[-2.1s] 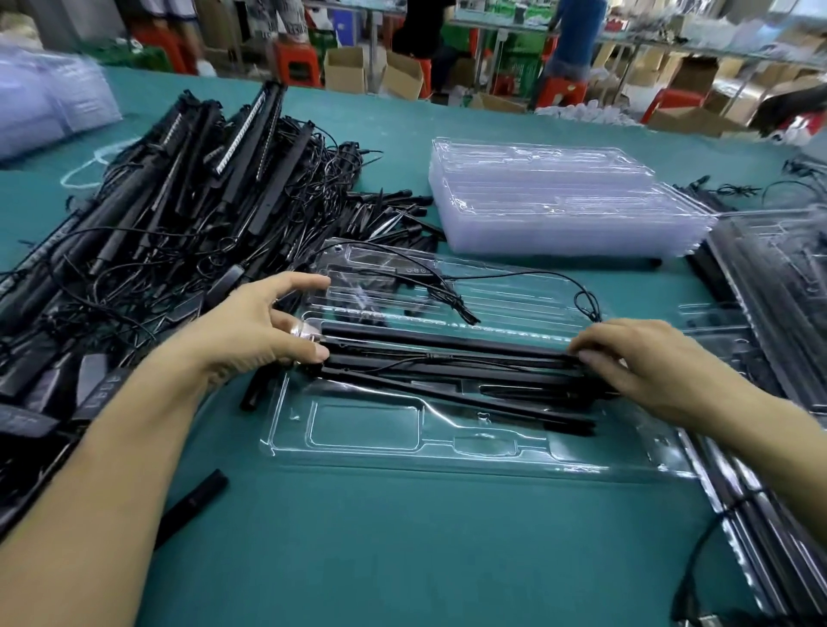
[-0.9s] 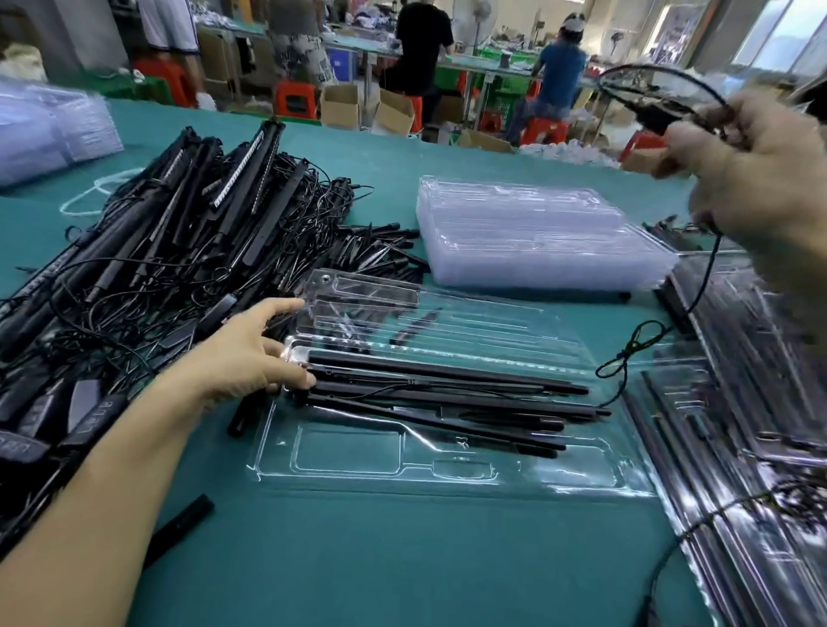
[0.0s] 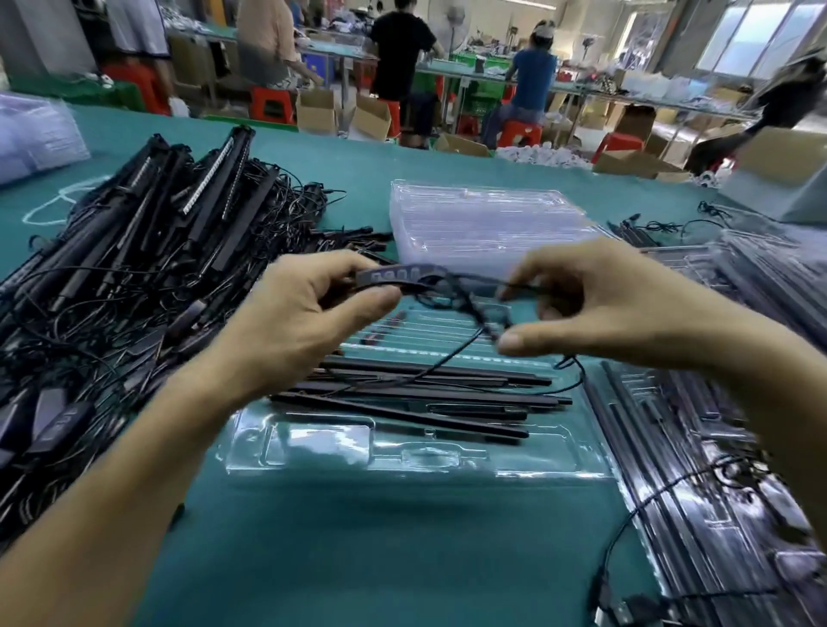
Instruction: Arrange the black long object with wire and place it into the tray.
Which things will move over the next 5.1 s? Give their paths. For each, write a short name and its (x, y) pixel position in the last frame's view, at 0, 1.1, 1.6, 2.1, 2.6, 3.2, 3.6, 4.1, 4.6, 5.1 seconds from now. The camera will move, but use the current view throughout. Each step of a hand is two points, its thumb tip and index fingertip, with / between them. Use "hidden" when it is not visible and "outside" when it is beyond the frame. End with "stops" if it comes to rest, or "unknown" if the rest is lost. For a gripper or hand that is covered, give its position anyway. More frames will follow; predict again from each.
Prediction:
left hand: (403, 291)/(397, 298) (417, 443)/(413, 418) (381, 445)/(380, 432) (365, 461)/(351, 453) (384, 450)/(357, 448) (397, 449)/(381, 450) (397, 455)/(385, 443) (392, 449)/(366, 451) (397, 453)/(369, 455) (374, 464)/(351, 467)
right hand: (503, 346)/(499, 307) (430, 473)/(405, 425) (433, 470)/(403, 436) (441, 456)/(424, 431) (427, 461)/(426, 450) (423, 456)/(400, 436) (418, 452)/(403, 434) (401, 449)/(403, 441) (412, 448)/(412, 445) (410, 451)/(425, 461)

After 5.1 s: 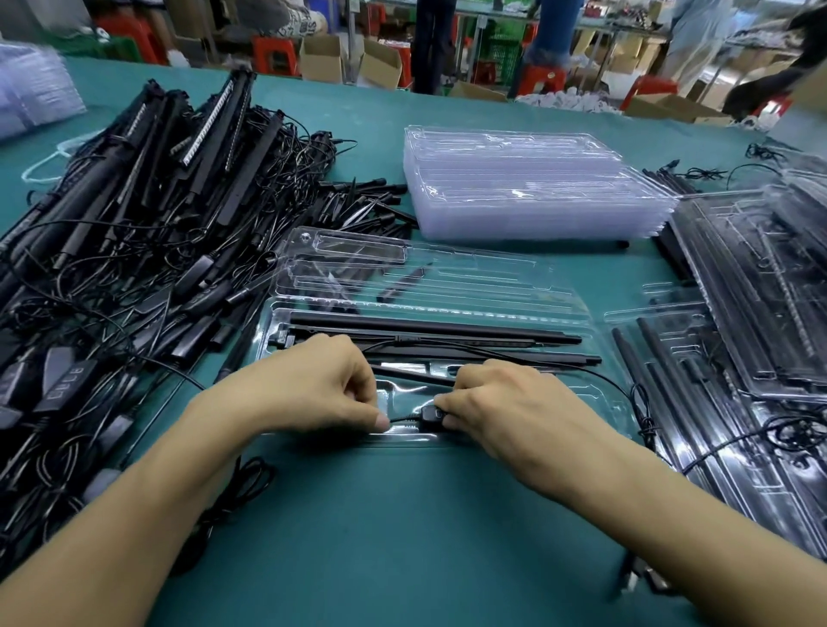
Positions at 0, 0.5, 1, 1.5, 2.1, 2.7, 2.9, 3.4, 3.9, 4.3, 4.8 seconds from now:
left hand: (394, 423)/(371, 425) (409, 419)/(387, 424) (391, 417)/(361, 428) (431, 406)/(414, 398) (444, 424)/(445, 403) (445, 421)/(439, 404) (438, 421)/(441, 406) (433, 415)/(431, 407) (543, 451)/(514, 429) (535, 437)/(508, 428) (573, 439)/(509, 422)
right hand: (432, 410)/(447, 420) (432, 408)/(444, 417) (455, 416)/(444, 398) (516, 412)/(485, 407) (462, 413)/(454, 402) (475, 414)/(452, 394) (542, 435)/(519, 424) (563, 418)/(531, 416) (564, 423)/(528, 414) (637, 445)/(631, 423) (654, 334)/(663, 330)

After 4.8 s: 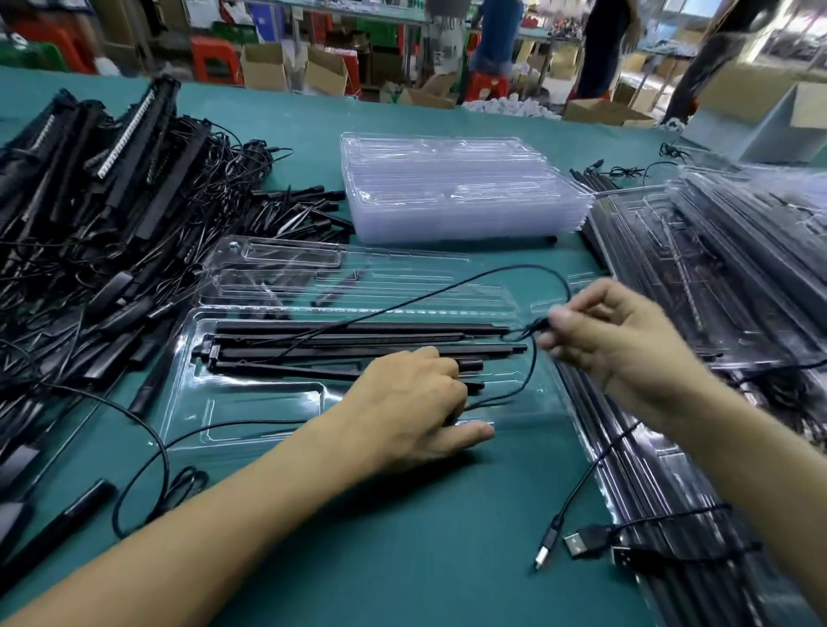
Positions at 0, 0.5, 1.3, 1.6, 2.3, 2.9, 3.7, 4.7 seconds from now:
left hand: (497, 426)/(445, 416) (478, 419)/(451, 417) (477, 422)/(475, 411) (475, 420)/(475, 407) (476, 419)/(483, 403) (470, 419)/(479, 400) (479, 428)/(494, 388) (474, 427)/(460, 374)
right hand: (559, 321)/(570, 317) (513, 409)/(515, 407) (509, 343)/(490, 308) (501, 339)/(489, 325) (495, 388)/(480, 360) (499, 387)/(487, 373) (497, 389)/(487, 381) (489, 402)/(481, 392)

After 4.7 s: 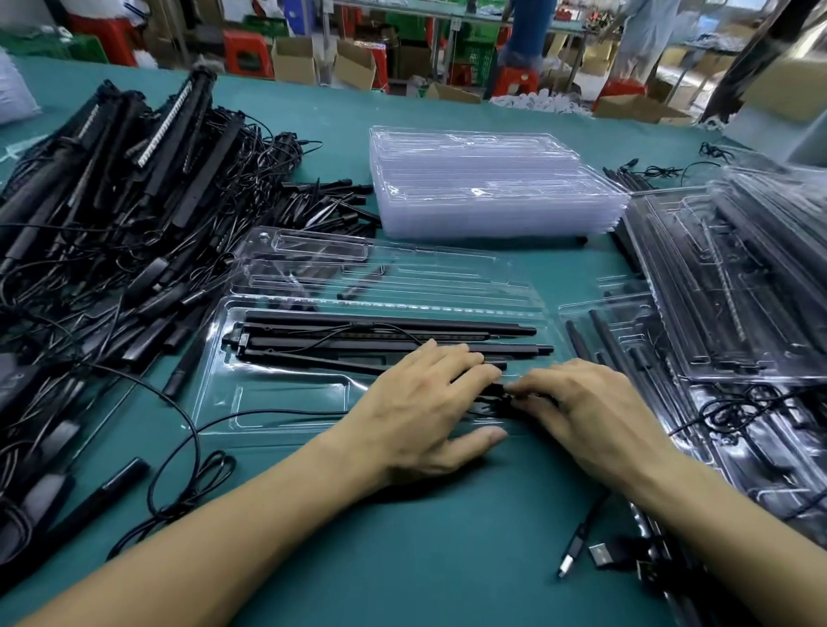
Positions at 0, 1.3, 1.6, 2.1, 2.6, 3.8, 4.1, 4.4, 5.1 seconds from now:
clear plastic clamshell tray: (385, 335) (385, 335) (385, 335) (385, 335) (385, 335) (388, 371) (391, 366) (388, 369) (386, 356)
left hand: (498, 428)/(484, 374) (154, 413)/(161, 393) (192, 355)/(185, 351) (180, 286)/(193, 283) (357, 283)/(321, 249) (304, 359)/(337, 345) (355, 368)/(362, 363) (420, 442)/(404, 400) (420, 423)/(397, 384)
right hand: (513, 403)/(505, 392) (510, 399)/(504, 370) (512, 402)/(505, 378) (514, 402)/(504, 382) (507, 404)/(506, 388) (514, 464)/(516, 437) (562, 422)/(549, 359) (565, 424)/(551, 374) (570, 400)/(557, 381)

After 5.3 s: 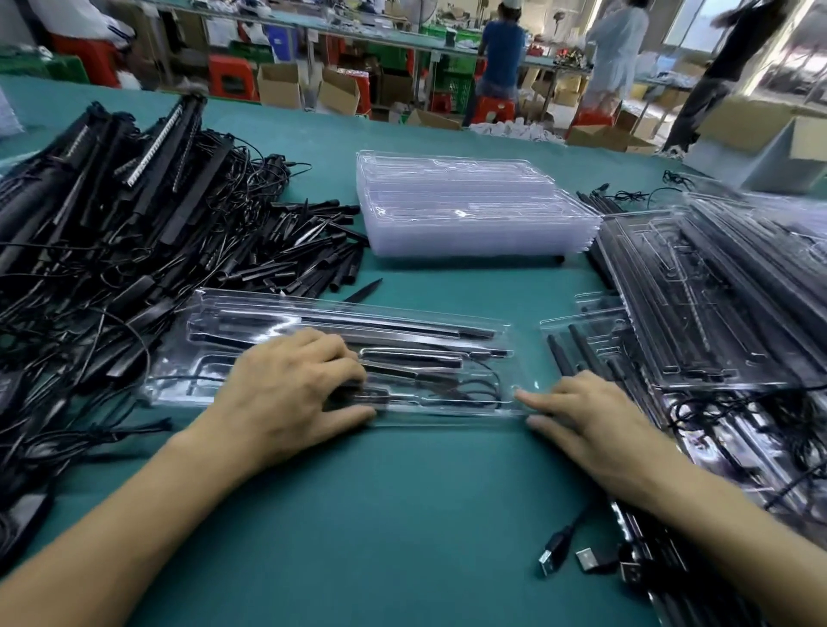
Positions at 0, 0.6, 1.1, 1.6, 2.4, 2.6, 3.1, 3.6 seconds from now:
left hand: (377, 411)/(358, 386) (377, 411)/(356, 388) (376, 388)/(360, 385) (380, 396)/(358, 388) stops
right hand: (528, 423)/(512, 392) (516, 406)/(509, 397) (535, 404)/(527, 414) (531, 400)/(530, 410) (518, 403)/(536, 396) (516, 401)/(534, 387) (514, 400)/(534, 390) (514, 399)/(534, 397)

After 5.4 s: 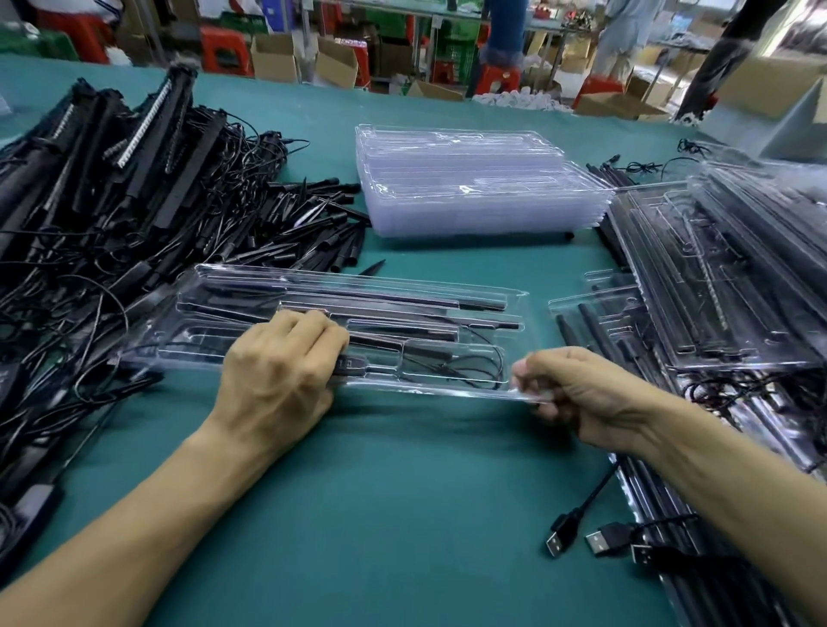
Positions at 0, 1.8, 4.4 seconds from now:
right hand: (508, 375)/(518, 389) (521, 372)/(550, 397) (524, 365)/(543, 380)

